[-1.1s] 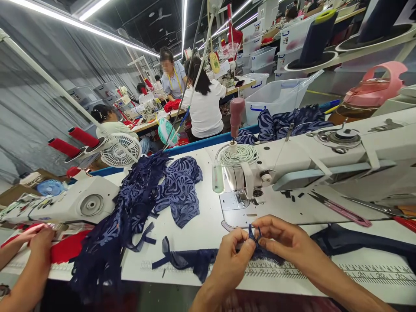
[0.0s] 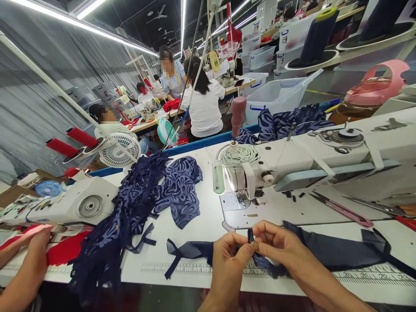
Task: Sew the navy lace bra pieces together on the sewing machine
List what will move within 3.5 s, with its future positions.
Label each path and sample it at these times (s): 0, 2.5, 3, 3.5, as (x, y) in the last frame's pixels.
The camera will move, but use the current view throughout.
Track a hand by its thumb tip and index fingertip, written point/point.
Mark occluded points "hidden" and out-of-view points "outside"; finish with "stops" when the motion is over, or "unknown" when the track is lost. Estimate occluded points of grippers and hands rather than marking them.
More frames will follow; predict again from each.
navy lace bra band with mesh wings: (254, 245) (246, 250) (245, 247) (253, 250)
red and orange handled scissors: (393, 214) (393, 214) (340, 240) (304, 257)
left hand: (254, 241)/(250, 247) (251, 231)/(248, 239) (248, 230)/(247, 237) (258, 234)/(255, 240)

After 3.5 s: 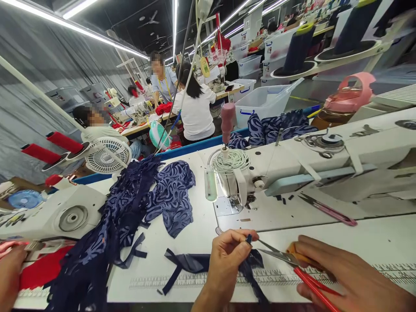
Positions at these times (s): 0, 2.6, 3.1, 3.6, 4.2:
navy lace bra band with mesh wings: (247, 258) (230, 252) (238, 268) (253, 241) (252, 240)
red and orange handled scissors: (296, 263) hidden (385, 214) stops
left hand: (251, 242)/(249, 247) (227, 236)/(231, 237) (233, 239)/(234, 241) (235, 239)/(244, 239) (247, 254)/(250, 252)

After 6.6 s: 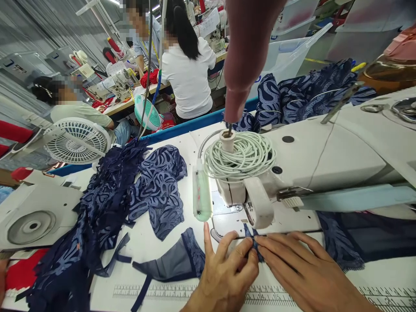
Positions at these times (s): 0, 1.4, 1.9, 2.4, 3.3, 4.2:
navy lace bra band with mesh wings: (255, 242) (255, 257) (256, 244) (229, 236) (301, 242) (301, 242)
navy lace bra cup: (166, 214) (166, 214) (166, 214) (156, 206) (20, 261) (216, 278)
navy lace bra cup: hidden hidden hidden (125, 208) (122, 240) (145, 254)
left hand: (246, 256)/(255, 252) (236, 238)/(236, 219) (233, 227)/(236, 209) (183, 209)/(179, 209) outside (210, 290)/(213, 269)
right hand: (275, 262)/(258, 250) (258, 235)/(245, 233) (261, 224)/(250, 223) (245, 251)/(230, 262) (120, 234)/(118, 236) unknown

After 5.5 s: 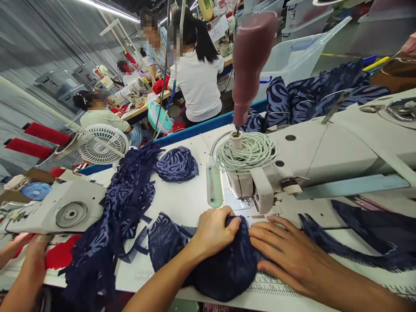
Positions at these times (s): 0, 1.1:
navy lace bra cup: (226, 260) (225, 238)
left hand: (237, 219)/(236, 224) (248, 234)/(248, 216)
right hand: (260, 257)/(250, 246) (257, 218)/(245, 207)

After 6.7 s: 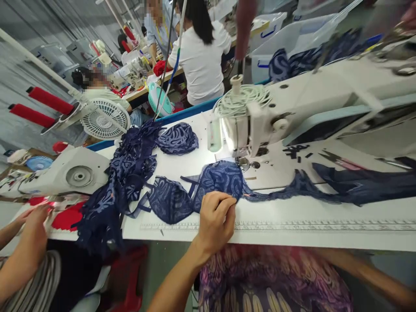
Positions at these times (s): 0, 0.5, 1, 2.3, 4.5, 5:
navy lace bra band with mesh wings: (300, 185) (300, 185) (300, 185) (304, 180) (299, 177) (306, 175)
navy lace bra cup: (221, 182) (219, 184) (221, 182) (222, 179) (216, 170) (218, 170)
left hand: (230, 204)/(238, 202) (228, 206)/(235, 204) (245, 208)/(242, 192) (243, 188)/(247, 183) unknown

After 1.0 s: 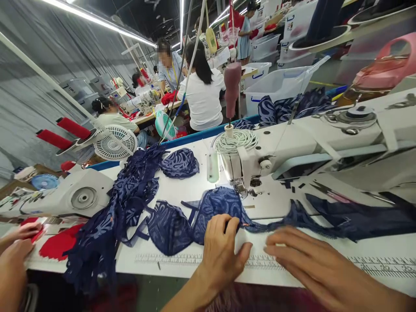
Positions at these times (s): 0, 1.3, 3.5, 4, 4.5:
navy lace bra band with mesh wings: (296, 217) (297, 213) (294, 209) (300, 207) (285, 245)
navy lace bra cup: (220, 211) (221, 208) (215, 198) (217, 198) (215, 194)
left hand: (244, 240)/(240, 222) (241, 218)/(245, 213) unknown
right hand: (285, 266)/(263, 259) (255, 222)/(248, 224) (251, 218)/(243, 209) (307, 226)/(289, 221) (297, 232)/(260, 228)

